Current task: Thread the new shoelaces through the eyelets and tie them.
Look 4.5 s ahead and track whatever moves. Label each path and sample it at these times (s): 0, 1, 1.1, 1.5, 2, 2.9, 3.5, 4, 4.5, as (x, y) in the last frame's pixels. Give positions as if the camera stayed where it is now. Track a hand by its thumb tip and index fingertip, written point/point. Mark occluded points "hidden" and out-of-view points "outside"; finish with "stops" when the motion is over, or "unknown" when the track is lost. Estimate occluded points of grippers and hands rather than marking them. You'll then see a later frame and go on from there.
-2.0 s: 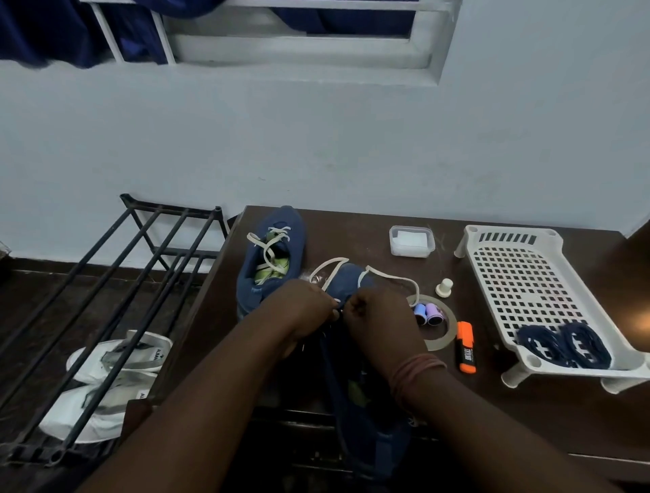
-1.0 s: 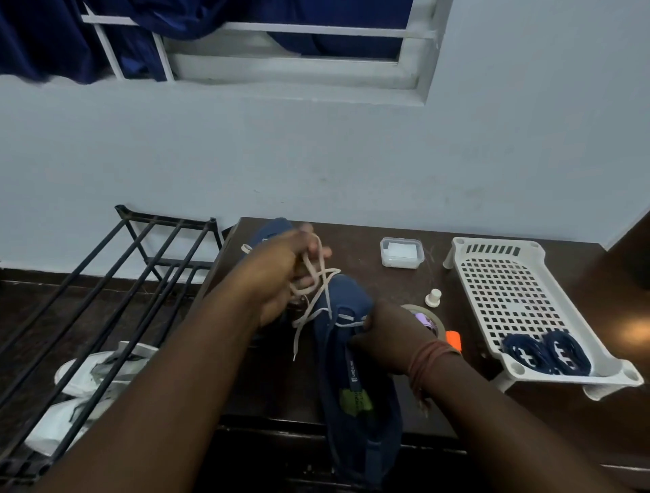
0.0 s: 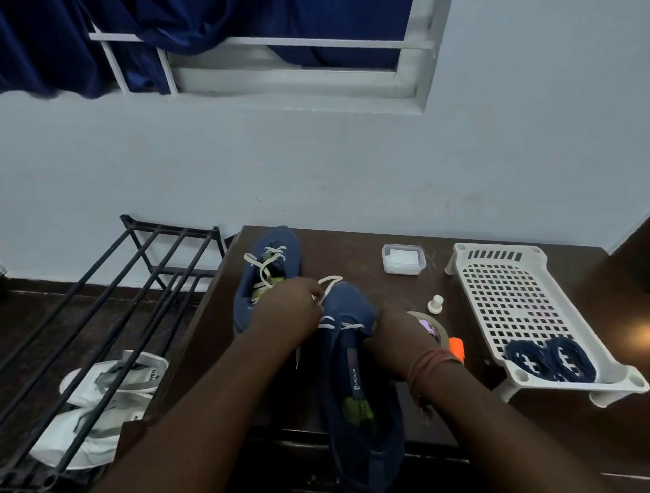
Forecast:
white shoelace: (327, 310) (315, 290) (316, 290) (296, 276) (360, 316) (288, 348) (357, 323) (362, 319) (344, 324)
left hand: (316, 304)/(319, 298) (256, 237)/(257, 223) (250, 237)/(251, 224) (369, 315)/(378, 293) (362, 320)/(364, 282) (354, 324)/(347, 338) (314, 285)/(319, 290) (311, 328)/(303, 331) (324, 319)/(314, 320)
right hand: (375, 331)/(378, 330) (376, 299)/(380, 317) (395, 306)/(409, 328) (365, 295)/(373, 319) (377, 320)/(365, 327) (374, 333)/(371, 318) (467, 241)/(458, 242) (405, 264)/(398, 265) (379, 333)/(384, 335)

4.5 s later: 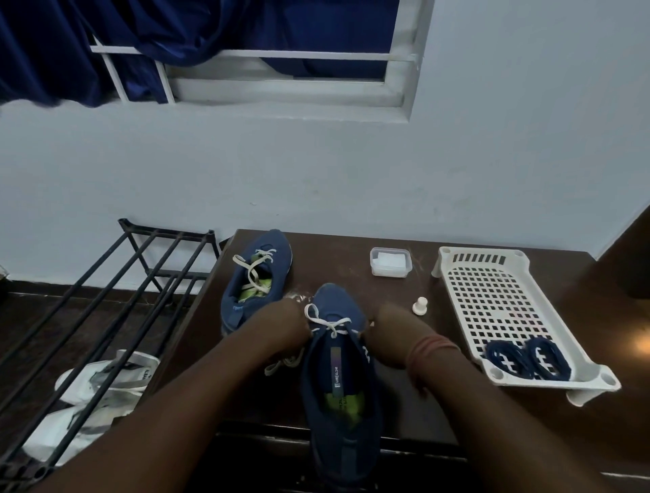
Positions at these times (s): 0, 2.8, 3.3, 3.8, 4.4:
white shoelace: (327, 323) (262, 383) (264, 384) (263, 384) (314, 319)
right hand: (362, 332)/(367, 335) (323, 326)/(319, 334) (326, 325)/(315, 329) (338, 325)/(330, 322) (325, 325)/(329, 315)

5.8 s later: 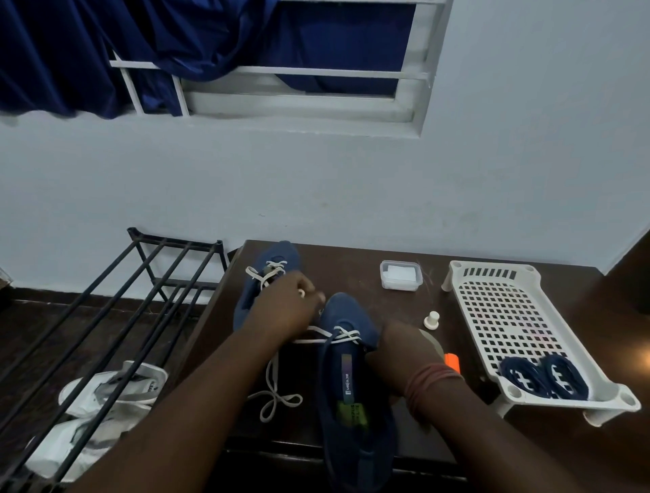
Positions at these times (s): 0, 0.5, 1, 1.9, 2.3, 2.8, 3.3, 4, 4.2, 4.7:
white shoelace: (321, 337) (317, 341) (316, 314) (341, 335) (353, 338) (273, 325) (278, 322) (276, 332) (279, 326) (335, 339)
left hand: (321, 292)/(313, 294) (336, 265)/(328, 293) (279, 251)/(286, 240) (313, 296)/(305, 300) (353, 335)/(362, 325) (347, 326)/(343, 333) (348, 332)/(337, 342) (358, 329)/(352, 331) (352, 334)/(353, 324) (308, 309)/(313, 317)
right hand: (374, 343)/(380, 333) (345, 318)/(356, 321) (369, 277)/(366, 304) (371, 337)/(370, 347) (367, 340)/(365, 334) (370, 337)/(374, 344) (380, 354)/(378, 344) (373, 338)/(373, 346) (375, 346)/(375, 352) (382, 320)/(379, 319)

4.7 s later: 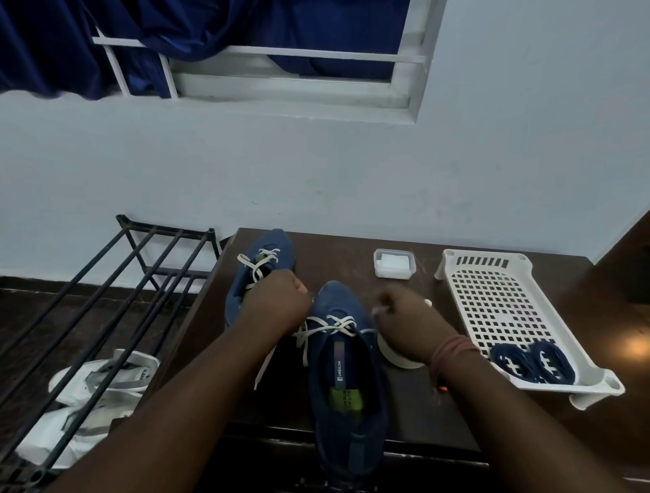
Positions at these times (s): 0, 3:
white shoelace: (327, 326) (348, 326)
left hand: (300, 296)/(305, 304) (332, 308)/(330, 308)
right hand: (375, 307)/(372, 306) (374, 326)/(388, 335)

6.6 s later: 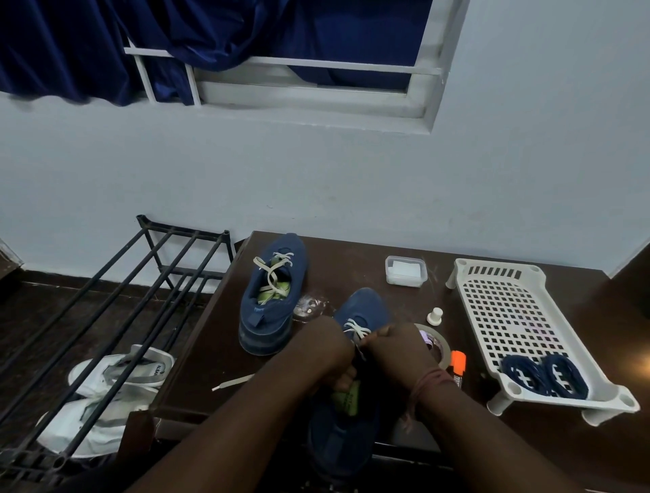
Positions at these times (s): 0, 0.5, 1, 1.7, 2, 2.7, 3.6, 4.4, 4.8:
navy blue sneaker: hidden (356, 389) (351, 386) (349, 383) (348, 384) (347, 378) stops
white shoelace: hidden (356, 329) (360, 331) (359, 330) (340, 328) (340, 321) (320, 326) (314, 332) (318, 332)

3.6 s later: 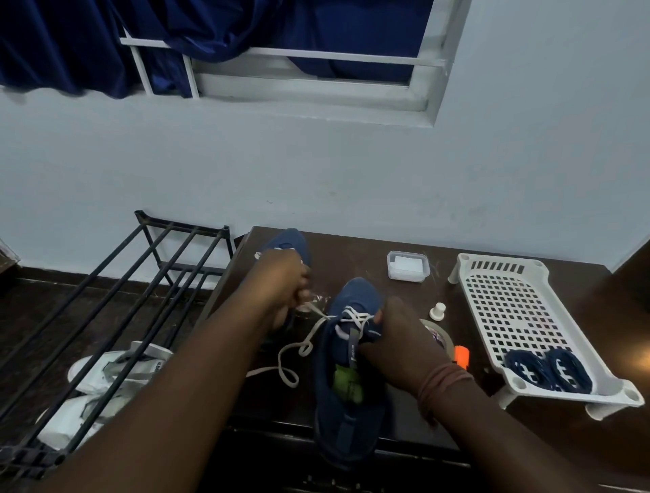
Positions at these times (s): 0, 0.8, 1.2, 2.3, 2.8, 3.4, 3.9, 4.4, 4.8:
white shoelace: (323, 321) (318, 327) (321, 328) (316, 290) (319, 287) (352, 317) (350, 314) (355, 319) (357, 320)
left hand: (295, 267)/(306, 265) (311, 274)/(289, 300) (319, 316)/(296, 333) (326, 246)/(339, 230) (286, 258)/(283, 238) (360, 302)/(375, 291) (338, 317)/(337, 321) (345, 324)/(336, 321) (339, 324)/(331, 331)
right hand: (364, 335)/(378, 315) (383, 333)/(389, 318) (378, 335)/(383, 322) (332, 298)/(314, 308) (365, 284)/(365, 308) (361, 307)/(358, 306) (344, 343)/(350, 330) (377, 349)/(381, 360) (376, 346)/(376, 356)

